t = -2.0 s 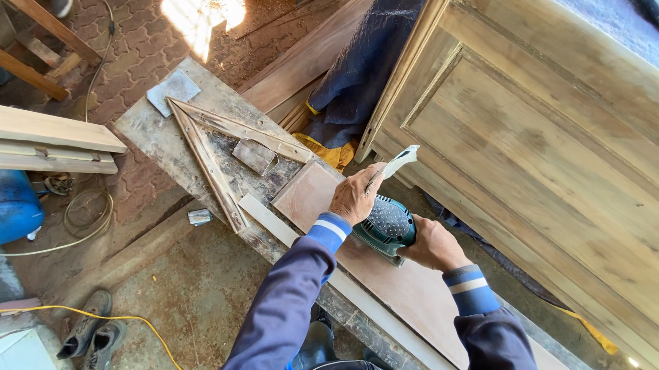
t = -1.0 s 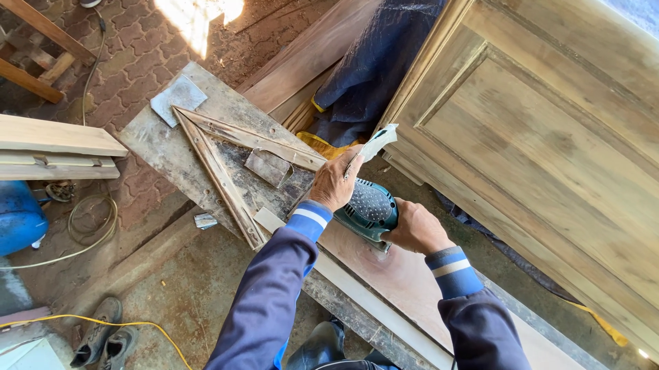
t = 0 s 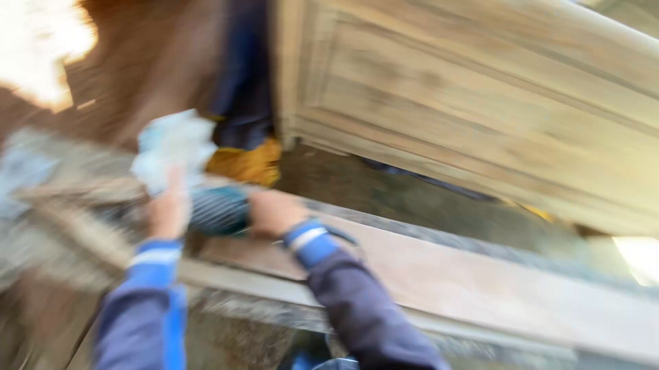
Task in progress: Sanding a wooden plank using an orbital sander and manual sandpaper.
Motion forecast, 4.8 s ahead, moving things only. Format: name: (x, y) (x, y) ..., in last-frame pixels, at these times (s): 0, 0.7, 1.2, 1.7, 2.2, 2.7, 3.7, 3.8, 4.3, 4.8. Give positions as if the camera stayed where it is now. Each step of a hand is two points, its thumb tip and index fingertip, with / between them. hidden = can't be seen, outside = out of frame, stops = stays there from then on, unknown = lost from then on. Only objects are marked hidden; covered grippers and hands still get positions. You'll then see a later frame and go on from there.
teal and black orbital sander: (219, 211) (547, 329) (623, 349) (611, 340) (597, 340) (586, 338) (539, 322) (531, 319) (497, 312) (463, 303)
worn pale sandpaper sheet: (173, 150) (551, 265) (651, 306) (638, 306) (620, 304) (605, 301) (548, 277) (541, 274) (505, 264) (468, 252)
left hand: (178, 178)/(175, 173) (543, 286)/(535, 284) (645, 318)/(628, 304) (611, 327)/(619, 300) (598, 322)/(605, 300) (588, 316)/(594, 296) (531, 292)/(532, 276) (525, 290)/(524, 273) (490, 278)/(487, 264) (454, 267)/(450, 253)
right hand: (258, 228)/(258, 215) (572, 358)/(557, 310) outside/(620, 326) (619, 358)/(606, 320) (610, 359)/(592, 318) (595, 356)/(582, 320) (553, 340)/(536, 303) (548, 338)/(532, 302) (514, 328)/(501, 295) (484, 317)/(471, 285)

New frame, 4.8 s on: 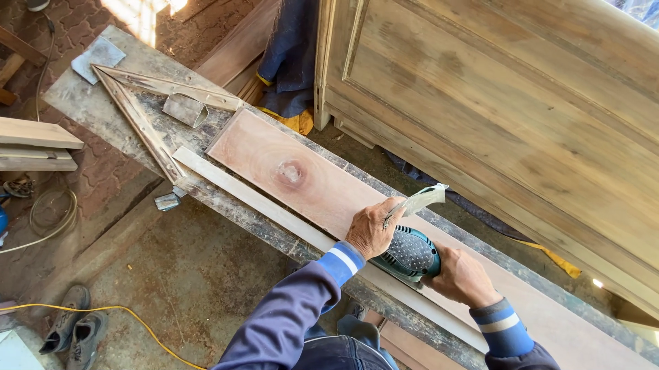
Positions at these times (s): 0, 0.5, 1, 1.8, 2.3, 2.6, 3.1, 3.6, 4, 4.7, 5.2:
teal and black orbital sander: (406, 254) (376, 235) (357, 223) (312, 193) (276, 174) (261, 164) (247, 151) (237, 143) (226, 137) (207, 145) (427, 274)
worn pale sandpaper sheet: (420, 200) (388, 181) (369, 170) (325, 142) (284, 119) (268, 108) (253, 95) (242, 87) (227, 80) (190, 88) (440, 214)
left hand: (402, 210)/(404, 200) (370, 190)/(371, 181) (350, 180)/(352, 172) (304, 155)/(310, 146) (266, 127)/(269, 130) (250, 118)/(253, 119) (235, 103)/(239, 106) (224, 95)/(229, 98) (209, 87)/(219, 93) (182, 99)/(176, 106) (426, 225)/(425, 233)
right hand: (424, 277)/(423, 249) (395, 259)/(397, 235) (377, 247)/(379, 220) (332, 217)/(336, 194) (298, 198)/(303, 179) (281, 186)/(287, 166) (268, 173)/(274, 157) (260, 165)/(265, 150) (251, 157)/(258, 145) (234, 165)/(243, 156) (453, 312)/(455, 272)

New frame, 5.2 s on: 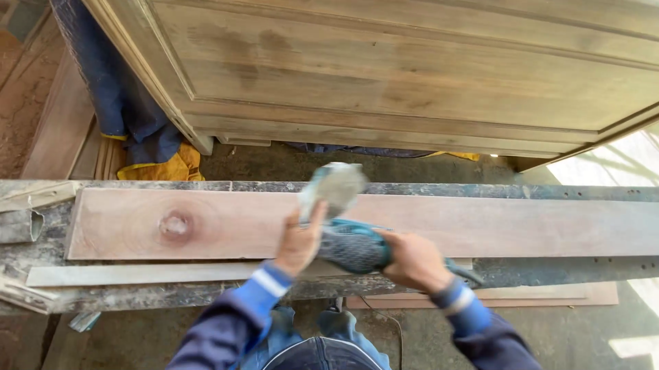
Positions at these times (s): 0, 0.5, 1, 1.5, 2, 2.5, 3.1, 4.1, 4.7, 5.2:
teal and black orbital sander: (350, 247) (464, 248) (454, 245) (439, 253) (413, 252) (371, 254) (330, 255) (251, 246) (210, 248) (158, 254)
worn pale sandpaper sheet: (333, 190) (463, 202) (459, 201) (440, 211) (412, 210) (364, 205) (319, 201) (232, 194) (189, 194) (136, 199)
left hand: (324, 207)/(331, 212) (451, 213)/(446, 209) (444, 224)/(441, 207) (428, 230)/(423, 218) (399, 227)/(397, 215) (349, 222)/(347, 214) (305, 217)/(303, 212) (215, 211)/(220, 210) (172, 212)/(179, 208) (116, 218)/(124, 211)
right hand: (387, 264)/(373, 229) (484, 268)/(471, 232) (472, 261)/(464, 234) (455, 270)/(444, 238) (433, 269)/(421, 239) (392, 270)/(380, 238) (356, 268)/(348, 242) (287, 257)/(281, 234) (248, 256)/(243, 234) (199, 261)/(199, 241)

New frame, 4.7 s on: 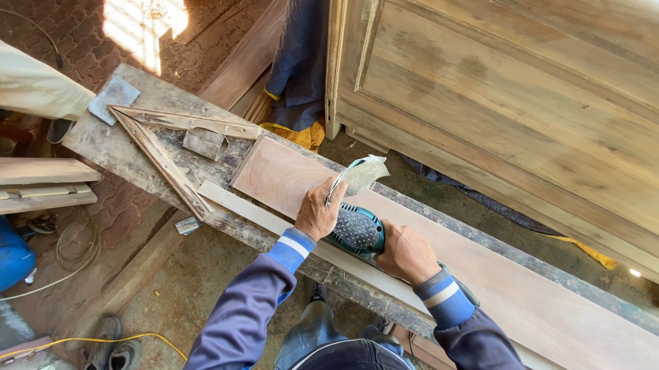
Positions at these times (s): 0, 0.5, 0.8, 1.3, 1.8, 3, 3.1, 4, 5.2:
teal and black orbital sander: (353, 229) (311, 213) (289, 203) (260, 189) (233, 175) (635, 340) (657, 348) (619, 313) (560, 285)
worn pale sandpaper sheet: (361, 175) (317, 159) (294, 149) (263, 134) (231, 124) (651, 267) outside outside (590, 233)
left hand: (343, 184)/(344, 182) (299, 169)/(302, 165) (278, 158)/(279, 157) (244, 143)/(251, 144) (216, 133)/(221, 133) (632, 278)/(613, 269) (657, 290)/(638, 286) (620, 281)/(622, 271) (565, 250)/(560, 238)
right hand: (381, 253)/(382, 231) (338, 235)/(343, 218) (316, 225)/(320, 206) (286, 210)/(292, 194) (260, 197)/(266, 185) outside/(652, 325) outside (631, 346)/(632, 317) (576, 312)/(578, 288)

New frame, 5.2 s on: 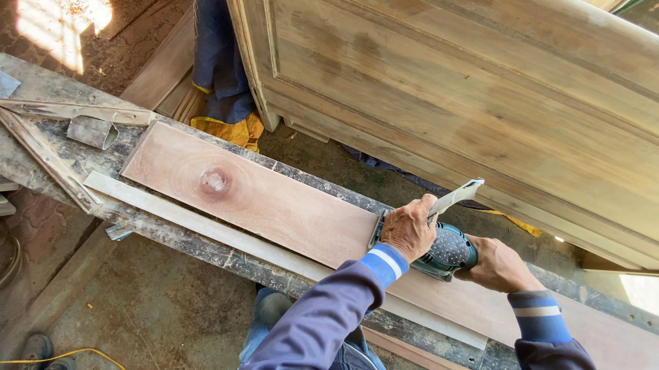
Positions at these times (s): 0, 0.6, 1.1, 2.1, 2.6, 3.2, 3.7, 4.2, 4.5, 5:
teal and black orbital sander: (438, 250) (416, 240) (389, 227) (351, 209) (315, 196) (294, 190) (269, 180) (240, 168) (223, 159) (201, 149)
worn pale sandpaper sheet: (454, 197) (427, 188) (397, 174) (357, 153) (317, 143) (296, 135) (274, 124) (243, 113) (226, 102) (202, 88)
left hand: (436, 215)/(431, 204) (411, 201)/(407, 193) (381, 186)/(376, 183) (343, 167)/(338, 164) (304, 155)/(299, 153) (283, 147)/(280, 144) (258, 132)/(258, 134) (226, 119)/(229, 123) (208, 110)/(212, 113) (183, 95)/(190, 100)
right hand: (454, 274)/(459, 251) (436, 263)/(436, 239) (409, 252)/(408, 227) (371, 232)/(372, 207) (335, 219)/(338, 196) (313, 214)/(317, 191) (289, 201)/(292, 177) (261, 190)/(266, 168) (242, 181)/(247, 157) (224, 169)/(230, 146)

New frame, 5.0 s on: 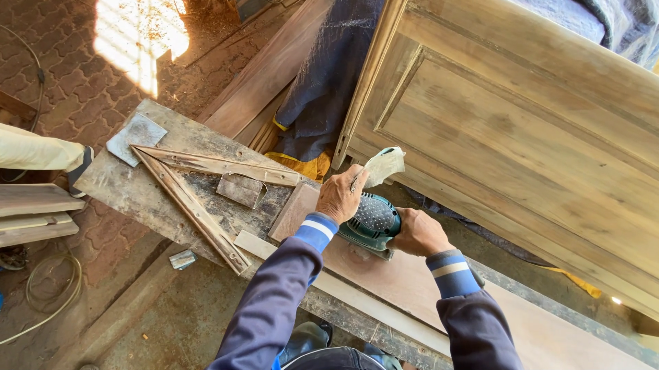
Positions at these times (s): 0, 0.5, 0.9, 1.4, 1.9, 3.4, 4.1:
teal and black orbital sander: (369, 223) (348, 208) (337, 201) (319, 195) (297, 195) outside outside
worn pale sandpaper sheet: (382, 166) (358, 153) (342, 143) (318, 133) (282, 129) outside outside
left hand: (366, 172)/(362, 174) (342, 160)/(338, 163) (328, 150)/(323, 157) (305, 141)/(305, 145) (274, 140)/(275, 145) outside outside
right hand: (391, 245)/(388, 218) (370, 232)/(369, 210) (359, 224)/(357, 202) (345, 214)/(343, 197) (325, 210)/(327, 201) outside outside

